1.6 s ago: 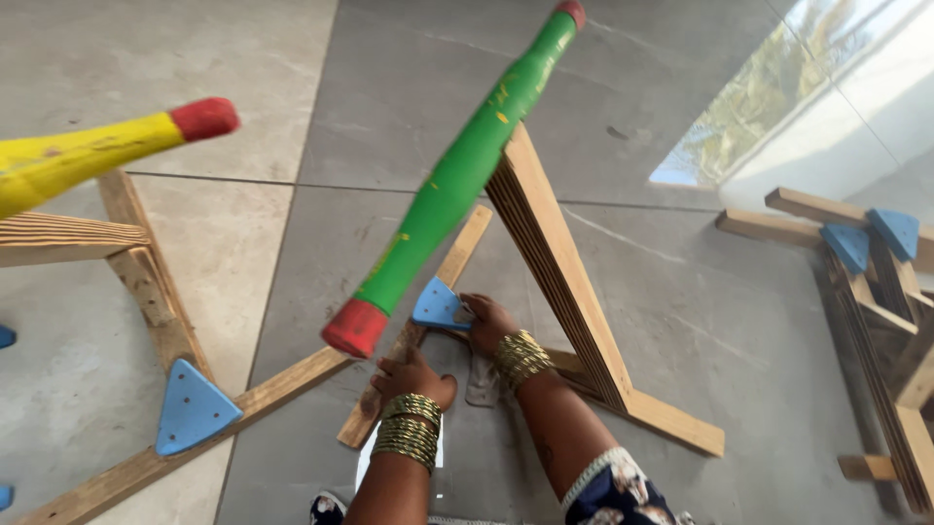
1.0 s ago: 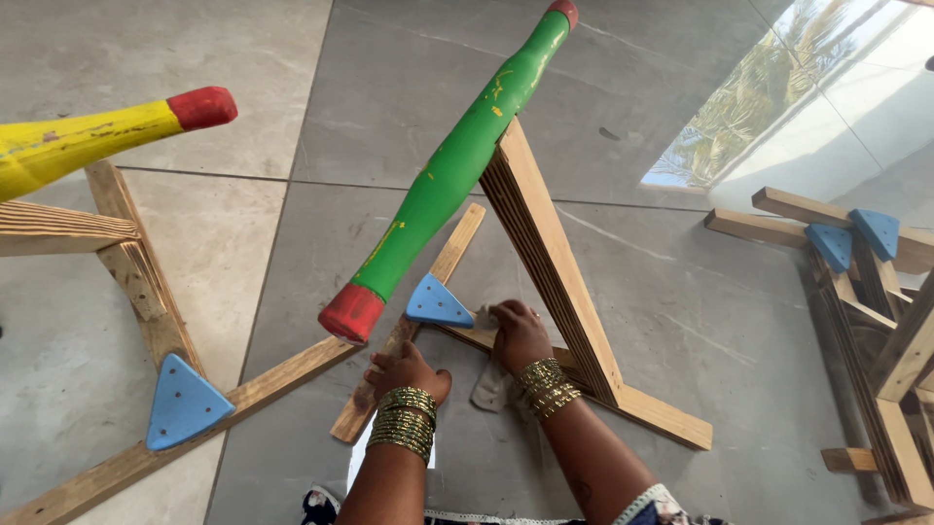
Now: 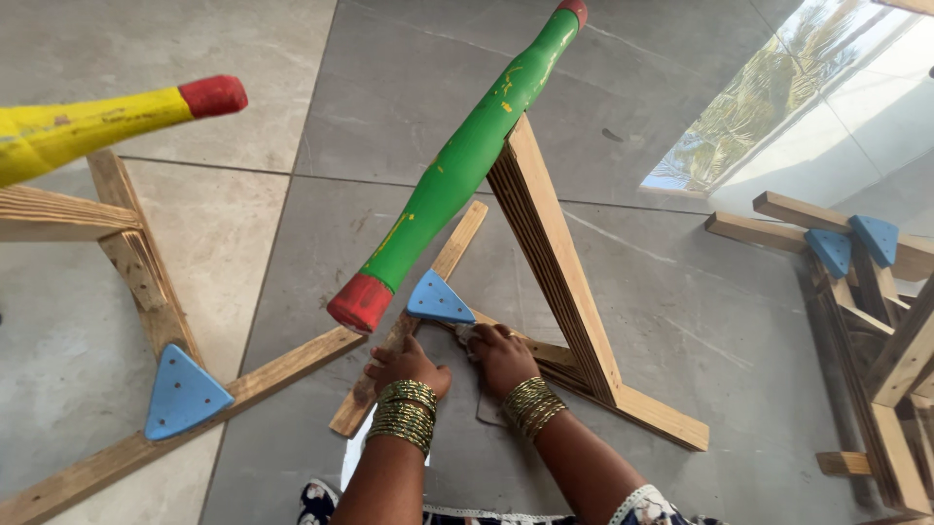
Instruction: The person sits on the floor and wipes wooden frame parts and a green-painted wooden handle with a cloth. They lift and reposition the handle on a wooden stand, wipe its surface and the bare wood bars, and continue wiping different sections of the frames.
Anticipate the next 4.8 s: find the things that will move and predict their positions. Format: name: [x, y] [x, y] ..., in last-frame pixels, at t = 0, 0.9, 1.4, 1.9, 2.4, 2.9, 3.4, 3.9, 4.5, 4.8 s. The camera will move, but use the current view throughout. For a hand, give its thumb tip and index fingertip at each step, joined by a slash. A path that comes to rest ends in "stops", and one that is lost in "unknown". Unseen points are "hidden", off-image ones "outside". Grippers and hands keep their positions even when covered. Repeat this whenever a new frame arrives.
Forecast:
wooden walker frame with green handle: [533, 210] [544, 206] [573, 218] [576, 215] [569, 212] [570, 208] [573, 212] [565, 210] [559, 208] [554, 212]
grey wiping cloth: [470, 341] [464, 352] hidden hidden hidden [444, 424] [479, 342] [529, 396] [526, 370] [591, 415]
left hand: [443, 371]/[403, 334] [433, 369]/[397, 346] [454, 368]/[410, 356] [451, 350]/[412, 344] [442, 321]/[426, 306] [437, 317]/[416, 312] [458, 311]/[456, 285] [454, 325]/[422, 320] [457, 335]/[399, 338] [455, 339]/[423, 328]
right hand: [475, 356]/[469, 344] [481, 376]/[468, 348] [435, 346]/[421, 341] [425, 344]/[411, 338] [444, 360]/[443, 331] [391, 475]/[374, 455] [484, 355]/[481, 335] [551, 383]/[543, 362] [542, 394]/[525, 377] [605, 423]/[591, 415]

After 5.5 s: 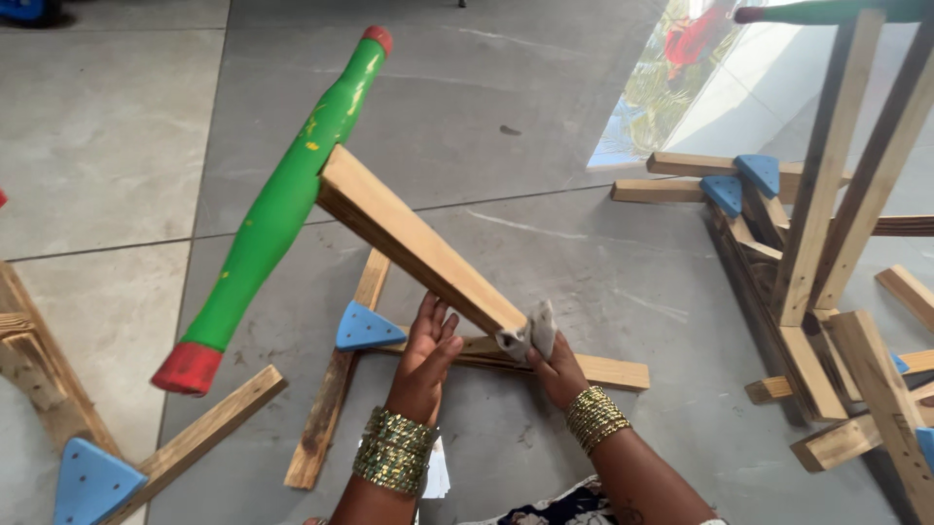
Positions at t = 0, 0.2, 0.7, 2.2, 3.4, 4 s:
wooden walker frame with green handle: [397, 236] [396, 239] [376, 244] [390, 248] [380, 247] [374, 249]
grey wiping cloth: [531, 332] [552, 342] [451, 271] [475, 330] [519, 364] [562, 341]
left hand: [456, 340]/[434, 291] [457, 349]/[435, 296] [443, 348]/[428, 299] [438, 369]/[443, 312] [440, 358]/[439, 308] [447, 364]/[440, 313]
right hand: [528, 348]/[529, 321] [546, 348]/[549, 328] [458, 305]/[453, 273] [491, 362]/[485, 349] [542, 380]/[519, 367] [550, 357]/[550, 336]

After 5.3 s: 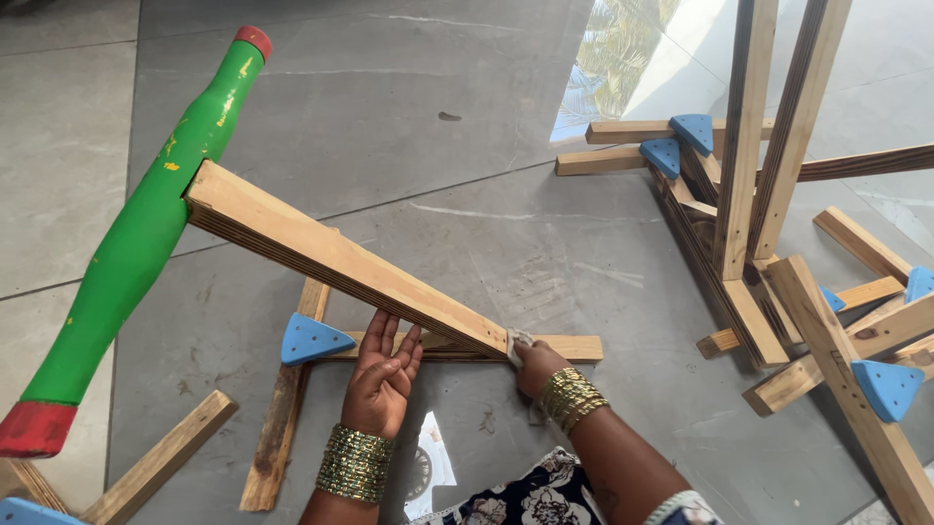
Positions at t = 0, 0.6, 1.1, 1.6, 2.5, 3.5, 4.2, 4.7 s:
grey wiping cloth: [518, 344] [524, 346] [526, 335] [530, 335] [484, 365] [476, 368] [522, 326] [542, 335]
left hand: [396, 359]/[387, 305] [400, 360]/[390, 305] [402, 359]/[392, 304] [404, 360]/[395, 304] [408, 360]/[399, 304] [406, 362]/[401, 305] [422, 371]/[413, 317] [427, 368]/[420, 323]
right hand: [524, 369]/[514, 347] [534, 378]/[516, 344] [533, 364]/[516, 332] [535, 372]/[528, 334] [491, 383]/[490, 365] [495, 390]/[477, 356] [525, 343]/[512, 316] [528, 341]/[524, 329]

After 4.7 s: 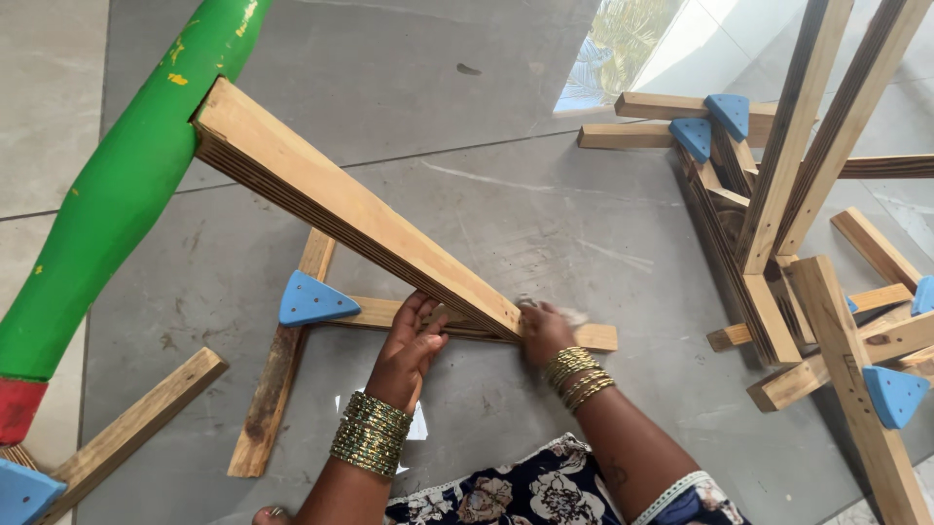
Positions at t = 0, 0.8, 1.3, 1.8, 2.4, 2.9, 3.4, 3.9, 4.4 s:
wooden walker frame with green handle: [314, 194] [326, 192] [324, 192] [330, 194] [334, 201] [360, 217] [376, 216] [373, 217] [398, 241]
grey wiping cloth: [546, 312] [536, 309] [546, 310] [548, 314] [499, 292] [477, 270] [352, 99] [308, 72] [349, 83]
left hand: [434, 339]/[428, 290] [448, 343]/[432, 288] [446, 342]/[435, 287] [448, 343]/[436, 286] [442, 338]/[438, 297] [440, 301]/[444, 290] [454, 310]/[454, 296] [460, 311]/[460, 300] [458, 311]/[460, 303]
right hand: [531, 317]/[528, 304] [534, 330]/[527, 313] [539, 327]/[529, 304] [535, 332]/[533, 307] [503, 326]/[502, 297] [476, 261]/[463, 263] [383, 54]/[357, 49] [361, 135]/[333, 91] [359, 64]/[335, 66]

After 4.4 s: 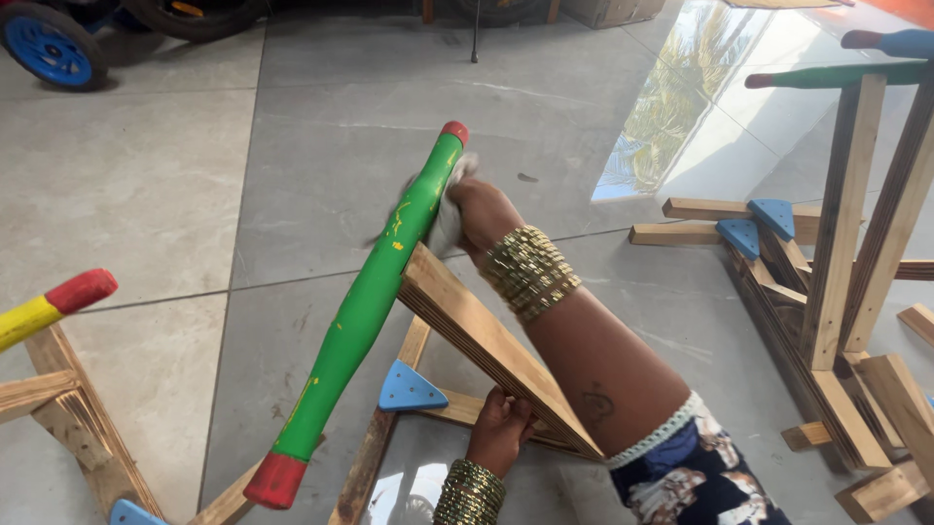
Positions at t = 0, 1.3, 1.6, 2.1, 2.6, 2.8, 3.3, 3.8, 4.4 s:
wooden walker frame with green handle: [470, 330] [494, 331] [479, 320] [480, 314] [478, 309] [472, 320] [468, 325] [478, 331] [478, 323]
grey wiping cloth: [448, 207] [360, 256] [305, 391] [376, 419] [397, 426] [350, 424] [298, 398] [440, 146] [460, 286]
left hand: [525, 398]/[527, 391] [357, 434]/[329, 374] [274, 448]/[335, 376] [296, 430]/[356, 361] [285, 429]/[357, 360] [265, 456]/[340, 369] [288, 463]/[316, 388] [320, 465]/[323, 394] [329, 448]/[320, 396]
right hand: [457, 193]/[438, 195] [368, 288]/[339, 263] [325, 472]/[302, 447] [394, 472]/[389, 461] [406, 472]/[394, 460] [365, 457]/[351, 449] [335, 445]/[321, 404] [444, 145]/[447, 153] [450, 318]/[453, 302]

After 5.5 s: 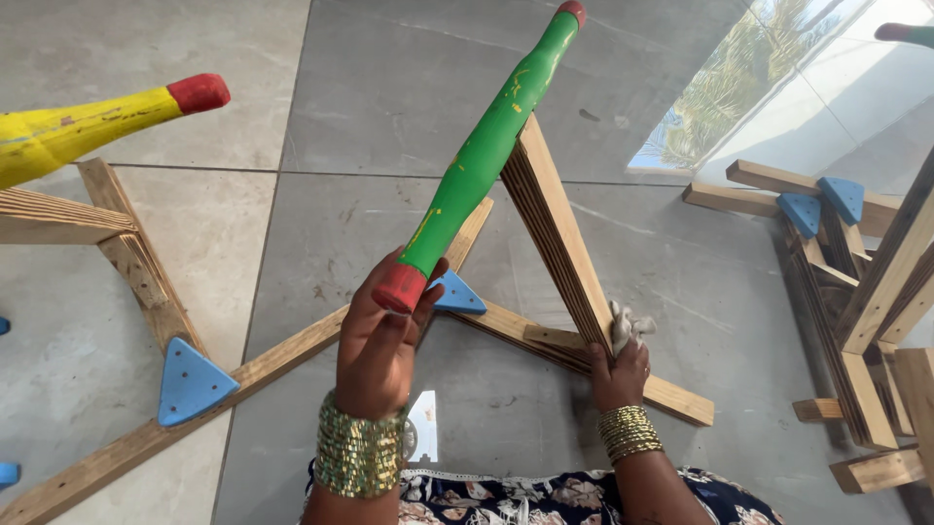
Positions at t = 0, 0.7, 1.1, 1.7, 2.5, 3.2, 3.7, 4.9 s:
wooden walker frame with green handle: [546, 207] [561, 217] [572, 214] [568, 218] [563, 225] [588, 269] [593, 266] [580, 258]
grey wiping cloth: [626, 327] [460, 287] [410, 357] [418, 319] [428, 273] [450, 256] [455, 268] [434, 291]
left hand: [399, 316]/[400, 256] [425, 327]/[419, 315] [412, 336]/[375, 333] [419, 329]/[383, 312] [457, 356]/[441, 319] [469, 380]/[431, 347] [457, 388]/[439, 354] [464, 355]/[450, 332]
right hand: [592, 343]/[629, 327] [458, 327]/[445, 296] [399, 421]/[383, 402] [401, 364]/[393, 322] [446, 300]/[442, 283] [457, 270]/[447, 258] [467, 290]/[459, 269] [426, 322]/[421, 304]

